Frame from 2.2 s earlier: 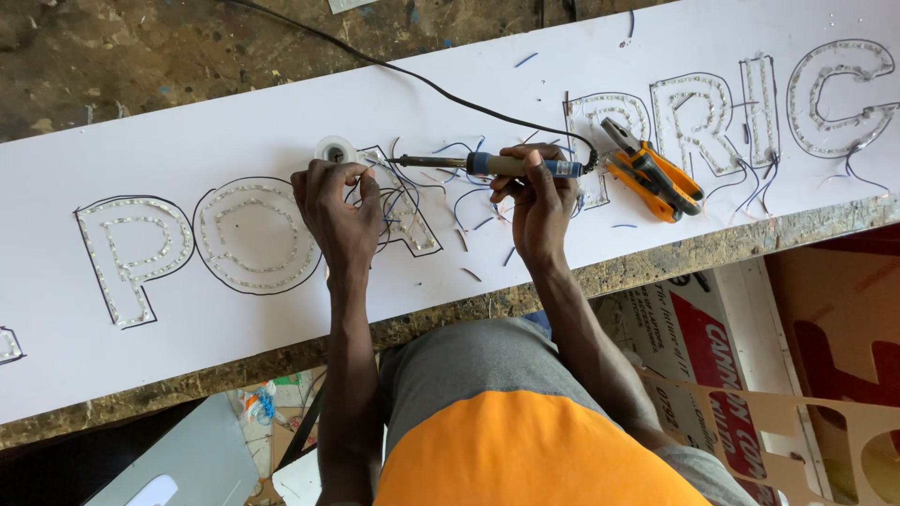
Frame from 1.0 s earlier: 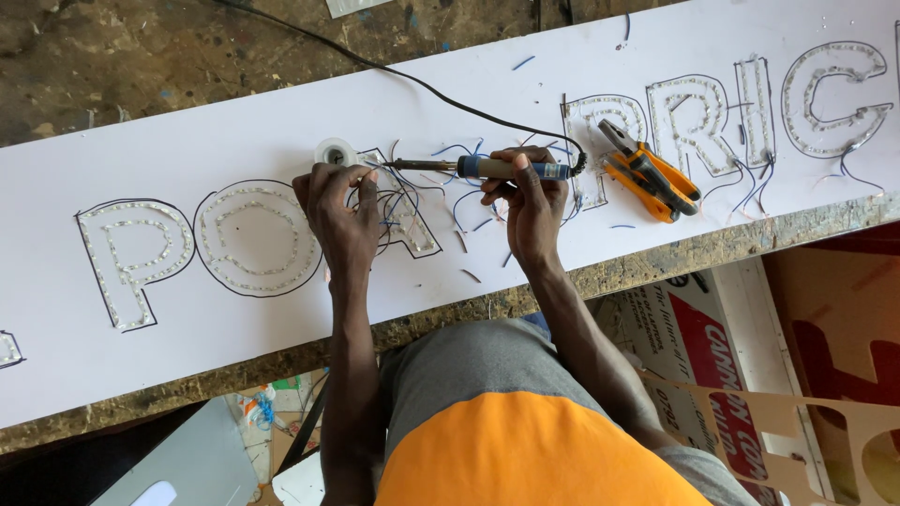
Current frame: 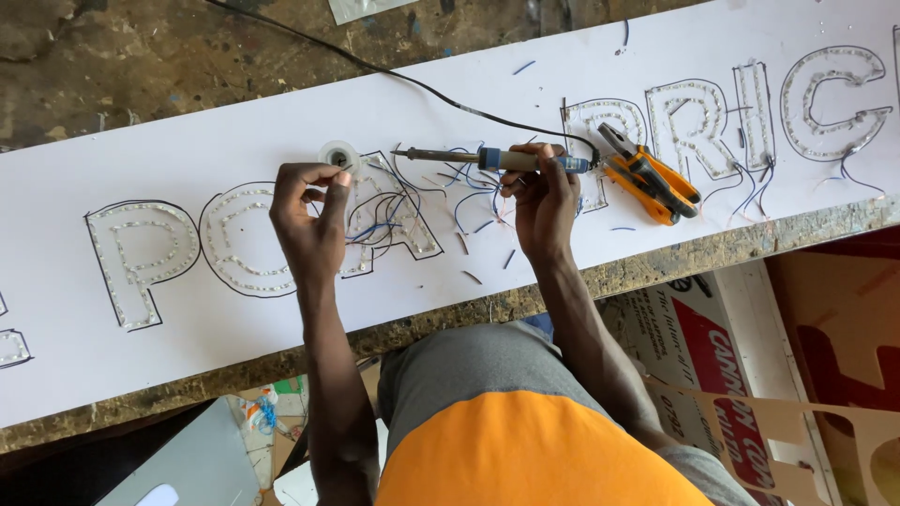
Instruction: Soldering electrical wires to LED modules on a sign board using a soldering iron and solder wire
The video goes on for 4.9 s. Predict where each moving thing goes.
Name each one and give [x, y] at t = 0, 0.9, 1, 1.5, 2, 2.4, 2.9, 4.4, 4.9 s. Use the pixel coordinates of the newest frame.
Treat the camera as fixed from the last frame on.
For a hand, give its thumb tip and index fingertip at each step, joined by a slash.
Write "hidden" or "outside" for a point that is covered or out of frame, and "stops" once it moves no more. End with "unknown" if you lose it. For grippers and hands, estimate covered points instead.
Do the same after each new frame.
soldering iron with blue and grey handle: [499, 159] [504, 160] [505, 162] [514, 160] [535, 155] [538, 148] [541, 149] [528, 151] [524, 154]
left hand: [344, 171]/[342, 172] [314, 197]/[316, 196] [309, 196]/[314, 193] [378, 213]/[382, 211] [366, 188]/[368, 183] [406, 152]/[395, 154] [394, 143]/[395, 142] [381, 173]/[380, 168] [363, 167]/[373, 170]
right hand: [547, 148]/[529, 151] [553, 148]/[533, 153] [554, 148]/[533, 153] [564, 148]/[542, 150] [580, 149]/[562, 149] [582, 140]/[564, 143] [586, 144]/[566, 144] [575, 142]/[554, 144] [569, 142]/[549, 146]

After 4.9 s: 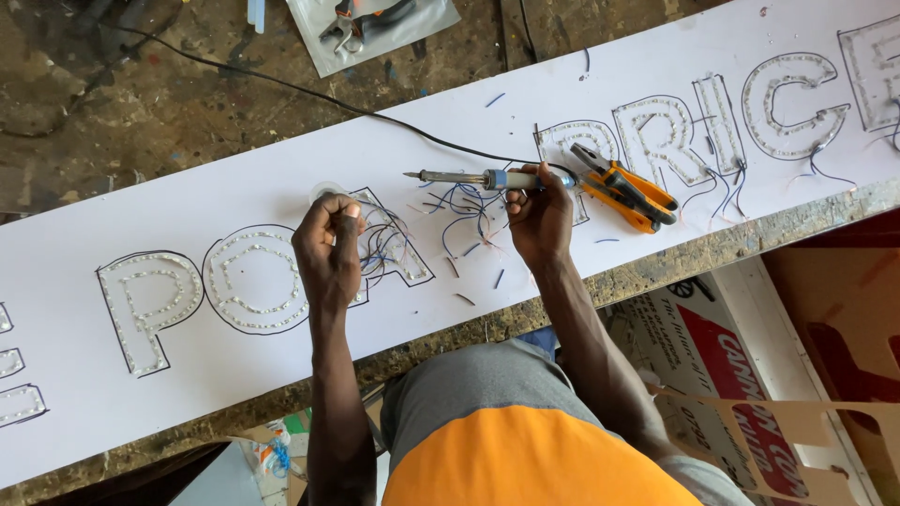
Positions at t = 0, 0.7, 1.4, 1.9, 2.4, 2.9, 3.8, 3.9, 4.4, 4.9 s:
soldering iron with blue and grey handle: [503, 180] [498, 183] [502, 179] [482, 189] [471, 195] [467, 196] [468, 198] [467, 199] [467, 198] [478, 192]
left hand: [349, 207]/[359, 208] [324, 212]/[330, 204] [324, 209]/[322, 205] [350, 214]/[350, 214] [359, 212]/[359, 217] [361, 213]/[362, 217] [365, 211]/[365, 216] [365, 211]/[365, 216] [364, 211]/[364, 214] [344, 227]/[344, 229]
right hand: [544, 166]/[526, 171] [540, 169]/[520, 173] [547, 166]/[525, 170] [523, 174]/[506, 179] [507, 179]/[494, 187] [501, 182]/[487, 188] [501, 182]/[489, 190] [501, 182]/[490, 191] [501, 182]/[490, 191] [517, 176]/[503, 183]

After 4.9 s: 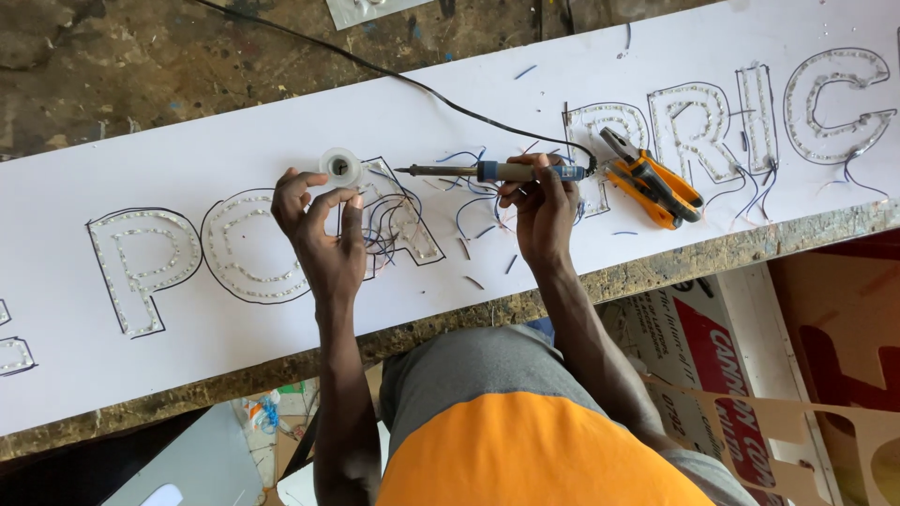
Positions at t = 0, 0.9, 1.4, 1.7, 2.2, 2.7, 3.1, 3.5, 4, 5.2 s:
soldering iron with blue and grey handle: [498, 171] [542, 157] [538, 161] [541, 162] [536, 160] [536, 136] [511, 145] [519, 148] [514, 156] [494, 177]
short dark wire piece: hidden hidden [463, 192] [440, 197] [459, 194] [478, 192] [520, 211] hidden hidden hidden
left hand: [355, 198]/[354, 200] [444, 184]/[451, 172] [456, 194]/[460, 191] [434, 197]/[432, 192] [345, 185]/[341, 174] [467, 196]/[463, 189] [508, 215]/[508, 208] [414, 211]/[416, 200] [359, 181]/[360, 178] [379, 191]/[376, 196]
right hand: [541, 157]/[525, 164] [589, 156]/[569, 155] [584, 157]/[564, 158] [587, 158]/[567, 159] [581, 155]/[562, 156] [594, 148]/[569, 137] [569, 151]/[541, 143] [576, 153]/[549, 147] [569, 155]/[544, 151] [541, 169]/[519, 170]

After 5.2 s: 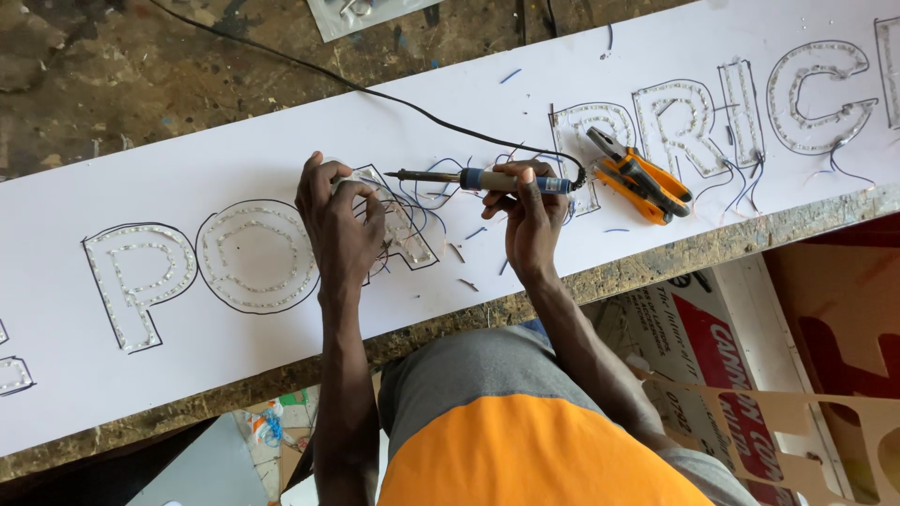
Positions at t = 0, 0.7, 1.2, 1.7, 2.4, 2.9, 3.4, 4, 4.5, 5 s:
soldering iron with blue and grey handle: [482, 180] [468, 190] [466, 190] [472, 187] [491, 182] [517, 169] [529, 162] [552, 153] [551, 149] [517, 164]
thin blue wire piece: hidden hidden hidden hidden hidden hidden hidden hidden [448, 203] [396, 187]
left hand: [370, 198]/[367, 203] [368, 197]/[368, 204] [368, 197]/[368, 204] [367, 199]/[365, 203] [374, 217]/[371, 219] [391, 190]/[384, 186] [426, 200]/[425, 199] [496, 189]/[497, 186] [427, 195]/[427, 189] [354, 186]/[353, 180]
right hand: [528, 170]/[507, 172] [502, 181]/[485, 183] [498, 183]/[483, 184] [511, 178]/[492, 179] [538, 170]/[518, 174] [574, 159]/[548, 161] [588, 156]/[558, 155] [616, 153]/[584, 146] [605, 149]/[580, 147] [572, 154]/[546, 156]

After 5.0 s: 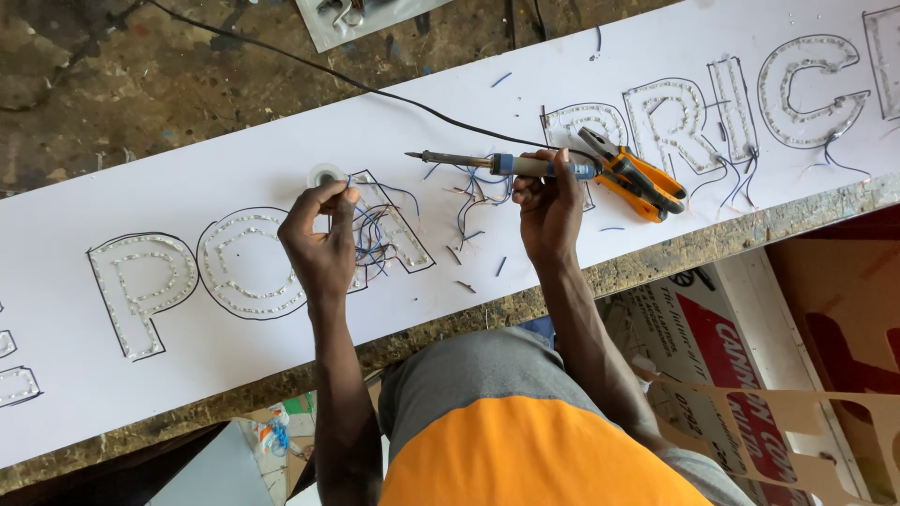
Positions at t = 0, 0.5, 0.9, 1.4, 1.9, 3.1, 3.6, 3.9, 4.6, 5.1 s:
soldering iron with blue and grey handle: [510, 164] [497, 173] [496, 173] [494, 170] [487, 173] [472, 184] stops
left hand: [349, 190]/[348, 184] [350, 190]/[353, 185] [351, 185]/[356, 183] [356, 186]/[358, 187] [367, 197]/[367, 197] [361, 202]/[362, 206] stops
right hand: [565, 154]/[539, 157] [547, 157]/[522, 162] [548, 156]/[523, 164] [543, 155]/[518, 163] [533, 157]/[511, 163] [512, 169]/[495, 176] [509, 170]/[491, 177] stops

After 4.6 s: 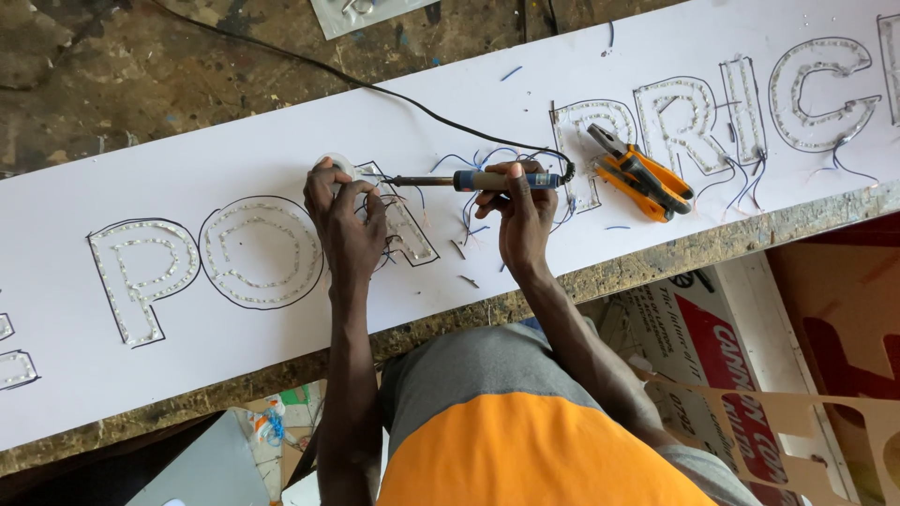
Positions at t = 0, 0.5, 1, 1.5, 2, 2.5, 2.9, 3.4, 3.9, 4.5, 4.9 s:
soldering iron with blue and grey handle: [477, 181] [474, 182] [475, 182] [475, 182] [475, 183] [488, 179] [506, 173] [516, 168] [530, 161] stops
left hand: [369, 192]/[369, 199] [371, 192]/[370, 202] [370, 193]/[370, 201] [371, 193]/[371, 200] [372, 194]/[372, 199] [370, 206]/[370, 208] [391, 222]/[395, 221] [378, 188]/[374, 172] [436, 176]/[432, 158] [412, 170]/[409, 174] [421, 193]/[426, 184]
right hand: [516, 166]/[497, 173] [512, 168]/[494, 174] [514, 168]/[495, 174] [512, 168]/[493, 175] [511, 169]/[494, 176] [533, 165]/[511, 173] [554, 160]/[528, 164] [566, 159]/[542, 161] [575, 155]/[553, 157] stops

